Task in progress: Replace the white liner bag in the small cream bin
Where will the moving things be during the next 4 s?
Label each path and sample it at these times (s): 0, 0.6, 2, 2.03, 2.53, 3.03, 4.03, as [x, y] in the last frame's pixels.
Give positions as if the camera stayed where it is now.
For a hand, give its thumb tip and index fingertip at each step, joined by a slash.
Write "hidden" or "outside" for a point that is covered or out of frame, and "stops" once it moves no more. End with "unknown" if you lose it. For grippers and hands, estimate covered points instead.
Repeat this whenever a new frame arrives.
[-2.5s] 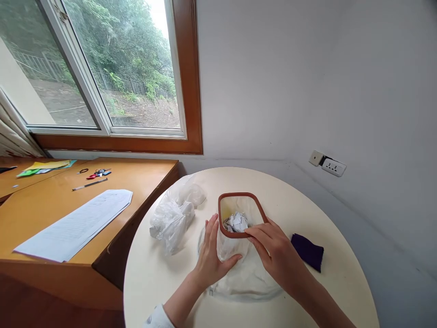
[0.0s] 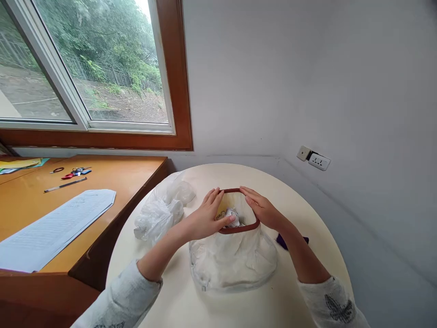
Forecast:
small cream bin: [236, 230] [236, 230] [233, 231] [234, 230] [237, 227] [234, 209] [220, 189]
brown bin rim ring: [237, 210] [236, 212] [233, 210] [234, 210] [237, 208] [234, 195] [219, 178]
white liner bag with paper scraps: [234, 252] [234, 252] [234, 253] [234, 253] [238, 249] [235, 229] [223, 207]
left hand: [229, 219]/[225, 191] [231, 223]/[227, 194] [232, 244]/[211, 213] [234, 244]/[212, 212] [239, 234]/[223, 206] [236, 216]/[213, 198] [231, 190]/[233, 185]
right hand: [246, 197]/[238, 188] [244, 200]/[239, 189] [287, 250]/[284, 235] stops

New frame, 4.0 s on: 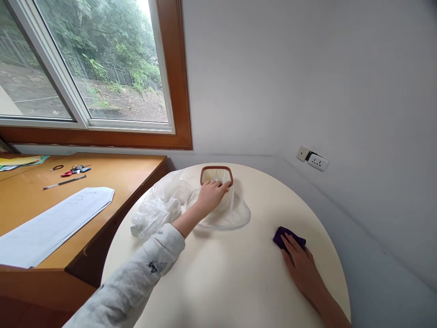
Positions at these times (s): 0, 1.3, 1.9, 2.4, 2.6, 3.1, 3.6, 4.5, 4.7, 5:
small cream bin: [217, 188] [207, 187] [207, 187] [207, 187] [207, 187] [207, 187] [207, 187] [204, 188] [207, 187] [220, 192]
brown bin rim ring: [216, 177] [207, 174] [207, 174] [207, 174] [207, 174] [207, 174] [207, 174] [205, 174] [208, 174] [221, 180]
white liner bag with paper scraps: [220, 206] [208, 202] [208, 202] [208, 202] [208, 202] [208, 202] [208, 202] [205, 203] [207, 202] [218, 209]
purple cloth: [289, 240] [182, 241] [177, 238] stops
left hand: [228, 189]/[230, 184] [188, 226]/[194, 215] [203, 325]/[214, 273] unknown
right hand: [283, 252]/[282, 236] [202, 253]/[195, 237] unknown

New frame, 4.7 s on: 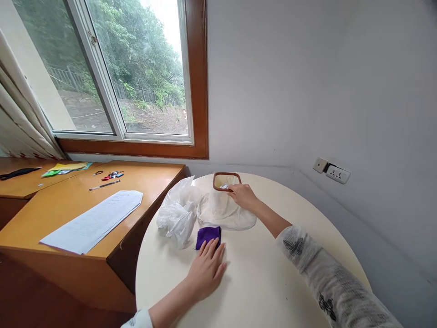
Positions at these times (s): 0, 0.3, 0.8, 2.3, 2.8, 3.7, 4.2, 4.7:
small cream bin: [226, 193] [238, 198] [250, 227] [247, 233] [248, 233] [252, 231] stops
brown bin rim ring: [227, 181] [240, 187] [251, 211] [249, 204] [255, 193] [281, 210] stops
white liner bag with paper scraps: [226, 208] [237, 215] [254, 246] [253, 255] [253, 254] [256, 252] [253, 251] [254, 243]
left hand: [225, 263]/[226, 244] [221, 256]/[221, 241] [240, 244]/[223, 208] [251, 252]/[226, 207] [251, 250]/[226, 207] [250, 250]/[227, 208] [220, 225]/[215, 227] [221, 215]/[219, 220]
right hand: [229, 192]/[229, 192] [244, 199]/[243, 200] [263, 233]/[259, 231] [256, 223]/[254, 225] [261, 222]/[260, 223] [280, 221]/[278, 216] [275, 239]/[277, 241] [282, 212]/[280, 218]

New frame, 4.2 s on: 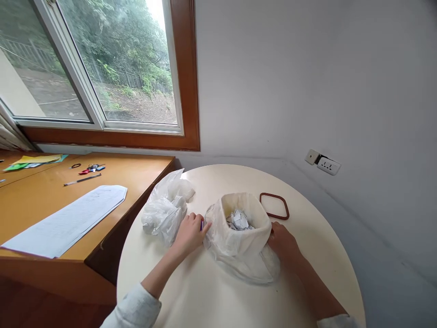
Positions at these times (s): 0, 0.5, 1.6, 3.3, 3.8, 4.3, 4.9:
small cream bin: [245, 228] [245, 228] [245, 228] [248, 220] [238, 200] stops
white liner bag with paper scraps: [244, 245] [246, 238] [247, 218] hidden hidden [260, 222] [237, 268]
left hand: [210, 222]/[205, 223] [211, 211]/[209, 216] [189, 197]/[182, 198] [248, 230]/[251, 226] [257, 241]/[248, 187] [261, 235]/[256, 241] [253, 234]/[251, 243]
right hand: [266, 233]/[268, 234] [275, 207]/[272, 212] [307, 206]/[308, 206] unknown

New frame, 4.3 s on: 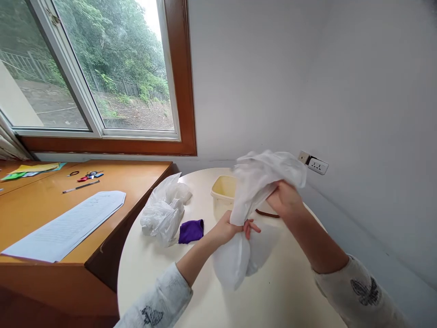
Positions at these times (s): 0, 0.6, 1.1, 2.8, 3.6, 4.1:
white liner bag with paper scraps: [249, 217] [229, 258] [224, 259] [211, 283] [229, 247] [228, 247]
left hand: [251, 228]/[246, 233] [242, 227]/[241, 236] [234, 249]/[246, 221] [237, 227]/[245, 234] [235, 232]/[230, 224] [228, 236]/[234, 233]

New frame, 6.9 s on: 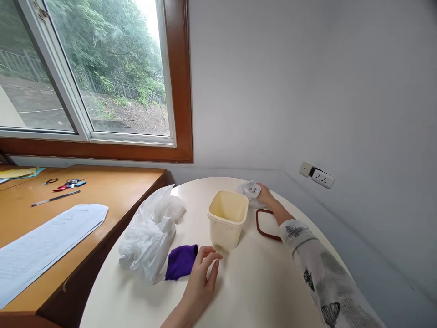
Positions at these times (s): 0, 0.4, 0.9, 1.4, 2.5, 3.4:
brown bin rim ring: [270, 224] [270, 224] [272, 227] [269, 233] [278, 250] [278, 250]
white liner bag with paper scraps: [250, 191] [256, 193] [260, 198] stops
purple cloth: [182, 261] [182, 261] [182, 261] [173, 265] [225, 302] [257, 235]
left hand: [219, 261]/[225, 262] [220, 261]/[225, 262] [215, 262]/[221, 260] [194, 255]/[202, 245] [226, 278]/[226, 286] [219, 232]/[211, 205]
right hand: [252, 185]/[253, 181] [269, 194]/[266, 183] [269, 240]/[265, 238] [265, 246]/[262, 243] [243, 277]/[231, 263] [259, 231]/[258, 225]

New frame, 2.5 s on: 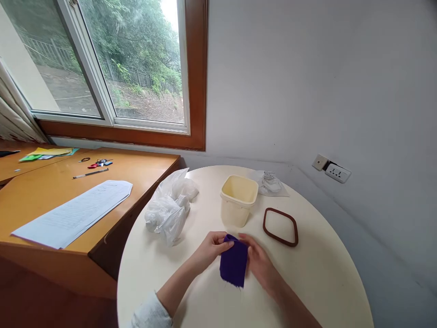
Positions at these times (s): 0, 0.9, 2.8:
small cream bin: [238, 200] [238, 200] [248, 246]
purple cloth: [234, 261] [264, 214] hidden
left hand: [236, 243]/[234, 250] [230, 208]/[223, 185] [226, 268]/[232, 278]
right hand: [250, 245]/[239, 235] [267, 211]/[265, 206] [231, 254]/[231, 252]

